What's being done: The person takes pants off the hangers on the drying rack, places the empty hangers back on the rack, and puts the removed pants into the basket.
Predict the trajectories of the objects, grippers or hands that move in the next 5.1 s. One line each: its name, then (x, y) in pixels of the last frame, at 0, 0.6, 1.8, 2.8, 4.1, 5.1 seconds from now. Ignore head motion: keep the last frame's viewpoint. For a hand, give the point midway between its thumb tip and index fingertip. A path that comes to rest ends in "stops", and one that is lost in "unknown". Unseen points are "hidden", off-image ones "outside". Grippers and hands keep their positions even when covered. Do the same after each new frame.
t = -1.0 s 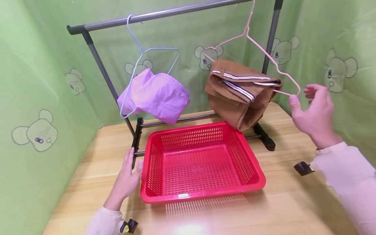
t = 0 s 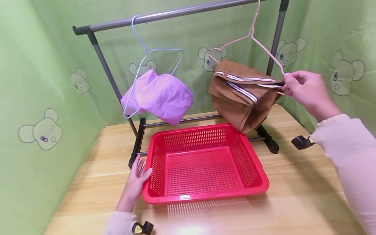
right hand: (290, 78) (287, 76) (282, 75) (285, 73) (286, 72) (288, 71)

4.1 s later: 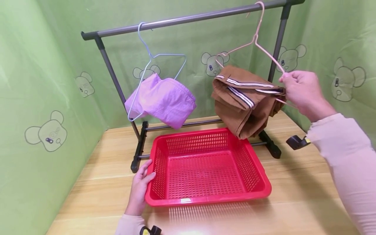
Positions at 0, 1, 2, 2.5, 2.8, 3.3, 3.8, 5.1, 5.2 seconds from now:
left hand: (163, 164) (162, 165) (162, 165) (162, 165) (162, 164) (162, 165) (163, 165) (166, 149) (168, 147)

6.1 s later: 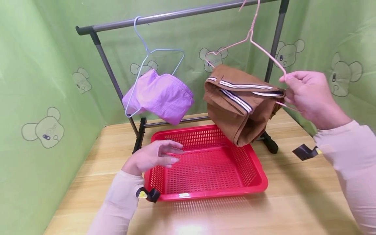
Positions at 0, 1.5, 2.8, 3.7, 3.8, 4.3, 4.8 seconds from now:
pink wire hanger: (252, 62) (248, 64) (246, 65) (241, 65) (242, 65) (241, 66) (237, 66)
brown pants with striped trim: (240, 104) (238, 106) (237, 108) (235, 107) (235, 107) (234, 106) (232, 106)
left hand: (189, 153) (207, 119) (218, 111) (222, 108) (223, 109) (220, 108) (223, 106)
right hand: (288, 80) (286, 81) (284, 82) (280, 84) (280, 84) (278, 84) (275, 86)

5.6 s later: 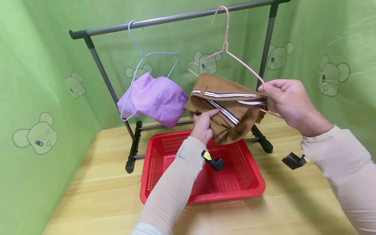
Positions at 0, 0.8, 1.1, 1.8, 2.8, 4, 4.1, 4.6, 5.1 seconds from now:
left hand: (218, 109) (217, 109) (220, 106) (225, 105) (220, 103) stops
right hand: (267, 89) (267, 90) (268, 90) (268, 91) (269, 97) stops

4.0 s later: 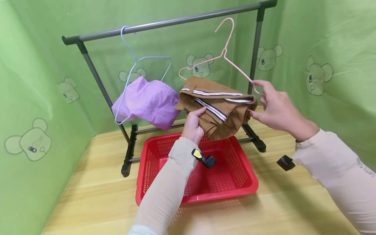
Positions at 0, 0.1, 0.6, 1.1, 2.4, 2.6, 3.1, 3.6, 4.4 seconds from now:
pink wire hanger: (223, 74) (223, 75) (221, 75) (218, 77) (215, 79) (216, 80) (215, 80) (215, 79) (218, 80)
left hand: (212, 105) (212, 104) (210, 104) (210, 103) (209, 98) (209, 99) (206, 101) stops
right hand: (259, 99) (260, 98) (259, 99) (258, 99) (256, 105) (256, 106) (255, 108) stops

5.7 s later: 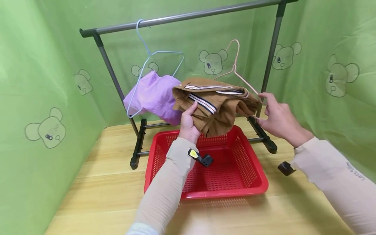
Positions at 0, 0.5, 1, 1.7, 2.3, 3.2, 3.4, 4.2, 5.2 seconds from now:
pink wire hanger: (234, 84) (237, 83) (239, 83) (241, 83) (240, 82) (242, 79) (244, 78) (242, 79) (245, 78)
brown pants with striped trim: (214, 105) (214, 105) (212, 105) (213, 107) (213, 110) (217, 115) (217, 116) (218, 121) (220, 129)
left hand: (207, 101) (206, 100) (206, 99) (206, 102) (206, 104) (208, 107) (208, 107) (209, 113) (213, 120)
right hand: (266, 108) (269, 108) (272, 108) (275, 107) (275, 107) (280, 110) (280, 107) (288, 95) (292, 94)

